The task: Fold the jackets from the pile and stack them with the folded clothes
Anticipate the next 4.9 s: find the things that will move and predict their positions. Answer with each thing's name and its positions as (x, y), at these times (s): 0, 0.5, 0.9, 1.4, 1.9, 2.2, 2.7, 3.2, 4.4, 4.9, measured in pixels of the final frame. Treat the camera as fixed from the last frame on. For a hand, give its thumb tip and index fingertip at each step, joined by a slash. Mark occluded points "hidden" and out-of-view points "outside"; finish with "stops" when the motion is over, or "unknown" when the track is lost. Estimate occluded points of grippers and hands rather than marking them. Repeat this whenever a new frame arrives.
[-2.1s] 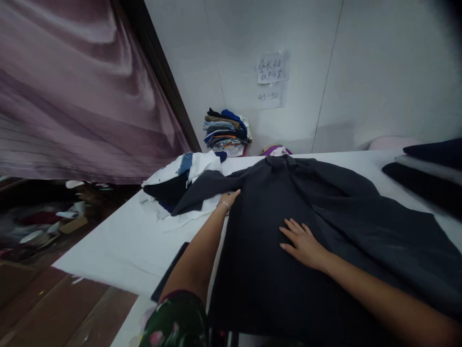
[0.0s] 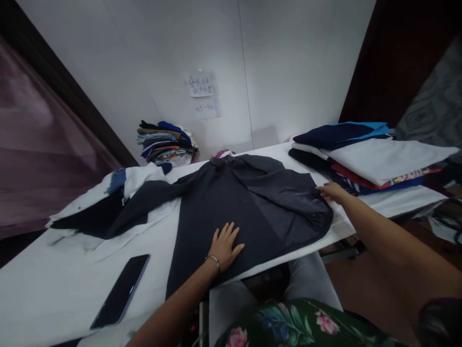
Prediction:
dark gray jacket: (232, 207) (236, 210) stops
left hand: (242, 245)/(240, 229) (243, 245)/(240, 230) (240, 241)/(239, 229) (219, 209)/(218, 210) (220, 197)/(220, 199) (221, 201)/(218, 201) (220, 202)/(218, 201) (219, 204)/(218, 202) (201, 197)/(201, 200) (213, 201)/(213, 199)
right hand: (314, 189)/(318, 187) (295, 178)/(293, 186) (261, 191)/(260, 190) (253, 273)/(234, 272) (257, 282)/(240, 264) (261, 252)/(253, 243) (252, 192)/(251, 184) (248, 198)/(249, 191) (263, 186)/(257, 183) (255, 192)/(251, 191)

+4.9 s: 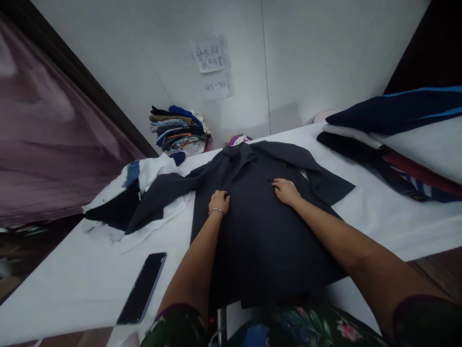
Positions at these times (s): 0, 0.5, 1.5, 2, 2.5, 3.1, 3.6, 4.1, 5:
dark gray jacket: (256, 207) (258, 207) (266, 205) (263, 201) (264, 204) (264, 200) (266, 205) (264, 206) (258, 207)
left hand: (228, 197)/(228, 194) (231, 233)/(232, 224) (244, 173)/(234, 170) (234, 160)/(233, 162) (234, 172)/(228, 171) (237, 215)/(234, 215) (247, 232)/(242, 233) (239, 234)/(231, 235) (199, 235)/(192, 230)
right hand: (275, 188)/(270, 186) (302, 204)/(297, 196) (284, 171)/(288, 166) (280, 157)/(282, 154) unknown

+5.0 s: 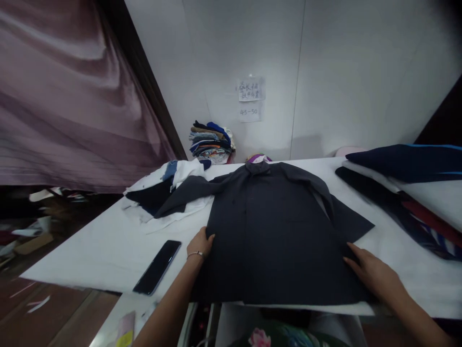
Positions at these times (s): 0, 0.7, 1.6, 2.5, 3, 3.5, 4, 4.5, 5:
dark gray jacket: (269, 222) (264, 225) (264, 216) (257, 211) (257, 212) (263, 214) stops
left hand: (212, 233)/(206, 228) (227, 188)/(228, 186) (220, 174)/(219, 176) (238, 176)/(234, 173) (261, 197)/(259, 190) stops
right hand: (345, 255)/(345, 244) (261, 202)/(263, 193) (261, 203)/(265, 195) (260, 200)/(264, 194) (263, 197)/(265, 191) (289, 164)/(289, 165) (277, 165)/(277, 160) (260, 182)/(260, 177) (250, 171)/(251, 168)

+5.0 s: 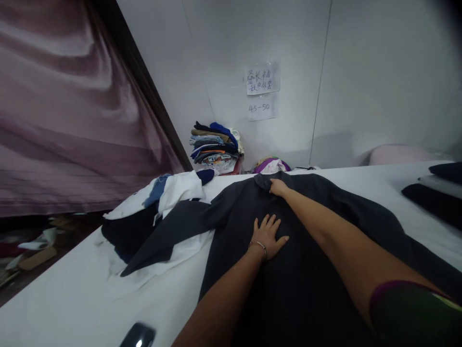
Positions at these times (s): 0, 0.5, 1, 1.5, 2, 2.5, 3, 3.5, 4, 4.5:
right hand: (265, 187)/(267, 183) (270, 196)/(268, 195) (263, 211)/(261, 206) (262, 209)/(257, 202) (294, 199)/(292, 193) (282, 192)/(280, 188) (264, 182)/(267, 183) (256, 194)/(255, 195) (255, 206)/(253, 203) (276, 206)/(276, 198)

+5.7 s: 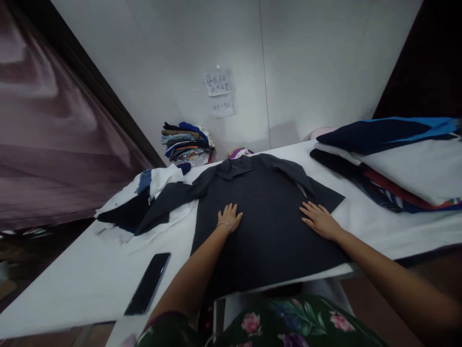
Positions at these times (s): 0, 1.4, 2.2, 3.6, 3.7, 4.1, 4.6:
dark gray jacket: (256, 212) (252, 221) (251, 217) (256, 221) (255, 222) (254, 215) (251, 218)
left hand: (242, 213)/(237, 206) (246, 292)/(245, 277) (254, 283)/(257, 279) (189, 304)/(203, 276) (189, 307)/(203, 279) (183, 312)/(200, 281) (240, 289)/(241, 267)
right hand: (303, 219)/(299, 209) (260, 288)/(251, 280) (279, 243)/(271, 240) (281, 291)/(264, 278) (284, 287)/(264, 278) (294, 266)/(270, 259) (273, 273)/(256, 271)

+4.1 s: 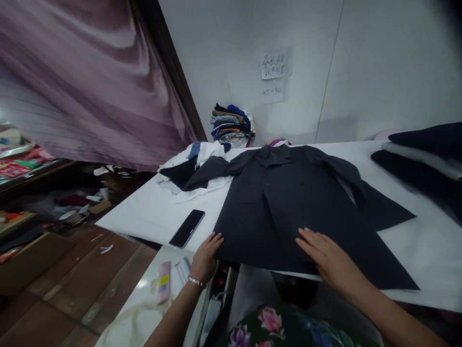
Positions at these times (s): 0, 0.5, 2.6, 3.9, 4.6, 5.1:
dark gray jacket: (285, 200) (284, 201) (285, 213) (284, 199) stops
left hand: (208, 257)/(224, 240) (260, 258)/(264, 241) unknown
right hand: (321, 261)/(295, 244) (296, 257)/(279, 249) (326, 166)/(331, 165) (347, 248)/(338, 235) (310, 212)/(307, 199) (294, 192)/(296, 184)

